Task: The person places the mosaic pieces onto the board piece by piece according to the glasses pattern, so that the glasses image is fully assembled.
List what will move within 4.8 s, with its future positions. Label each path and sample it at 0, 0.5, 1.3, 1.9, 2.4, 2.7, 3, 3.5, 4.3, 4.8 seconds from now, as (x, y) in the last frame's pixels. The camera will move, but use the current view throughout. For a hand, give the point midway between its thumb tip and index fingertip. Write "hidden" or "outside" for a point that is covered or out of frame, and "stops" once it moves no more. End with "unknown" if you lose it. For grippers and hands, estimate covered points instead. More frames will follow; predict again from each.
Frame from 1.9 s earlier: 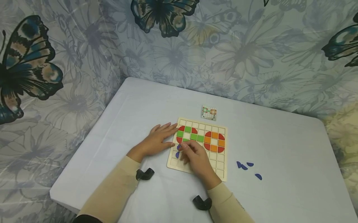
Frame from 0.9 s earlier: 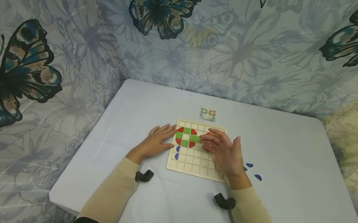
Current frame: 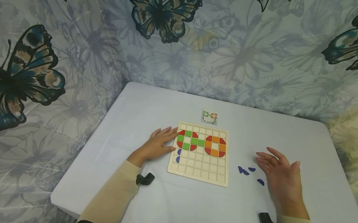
blue semicircle mosaic piece: (252, 169) (252, 169) (252, 168) (252, 166) (244, 163) (232, 162) (219, 163) (190, 167) (181, 167) (182, 168)
right hand: (284, 153) (260, 163) (258, 170) (259, 167) (250, 164) (238, 164) (225, 164) (196, 169) (185, 170) (186, 170)

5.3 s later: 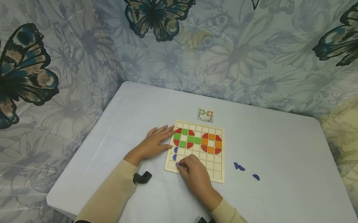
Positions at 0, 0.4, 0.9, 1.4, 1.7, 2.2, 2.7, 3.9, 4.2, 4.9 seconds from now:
right hand: (183, 167) (182, 167) (183, 166) (184, 166) (184, 166) (193, 156) (230, 144) (266, 152) (249, 161) (248, 168)

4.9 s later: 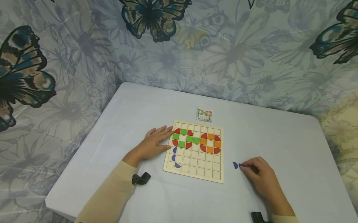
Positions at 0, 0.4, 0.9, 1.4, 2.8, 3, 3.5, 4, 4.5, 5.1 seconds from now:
blue semicircle mosaic piece: (240, 165) (241, 165) (244, 163) hidden (225, 152) (222, 149) (216, 160) stops
right hand: (247, 168) (247, 168) (251, 163) (257, 159) (233, 151) (228, 149) (222, 159) (220, 156) (221, 158) (222, 160)

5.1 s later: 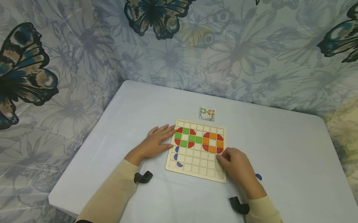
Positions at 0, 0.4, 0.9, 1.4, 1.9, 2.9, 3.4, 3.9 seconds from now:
right hand: (225, 160) (226, 159) (229, 151) (249, 152) (276, 156) (246, 165) stops

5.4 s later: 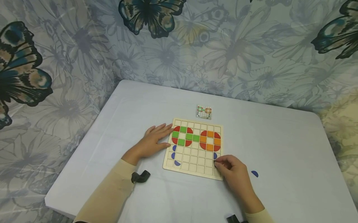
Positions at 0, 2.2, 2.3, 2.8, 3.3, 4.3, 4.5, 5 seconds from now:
blue semicircle mosaic piece: (255, 173) (255, 173) (255, 173) (255, 173) (255, 173) (257, 171) (257, 172) (261, 178)
right hand: (222, 163) (255, 153) (260, 153) (284, 157) (264, 162) (264, 173) (264, 173) (267, 177)

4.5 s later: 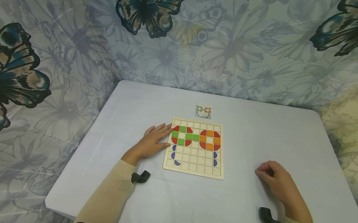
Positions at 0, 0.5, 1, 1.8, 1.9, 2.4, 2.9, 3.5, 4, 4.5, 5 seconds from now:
blue semicircle mosaic piece: (257, 170) (261, 176) (258, 173) (262, 175) (262, 173) (260, 169) (259, 167) (254, 166) (249, 165) (233, 167) (214, 170)
right hand: (264, 172) (267, 175) (265, 175) (272, 176) (271, 175) (270, 171) (267, 169) (267, 165) (257, 163) (241, 164) (220, 168)

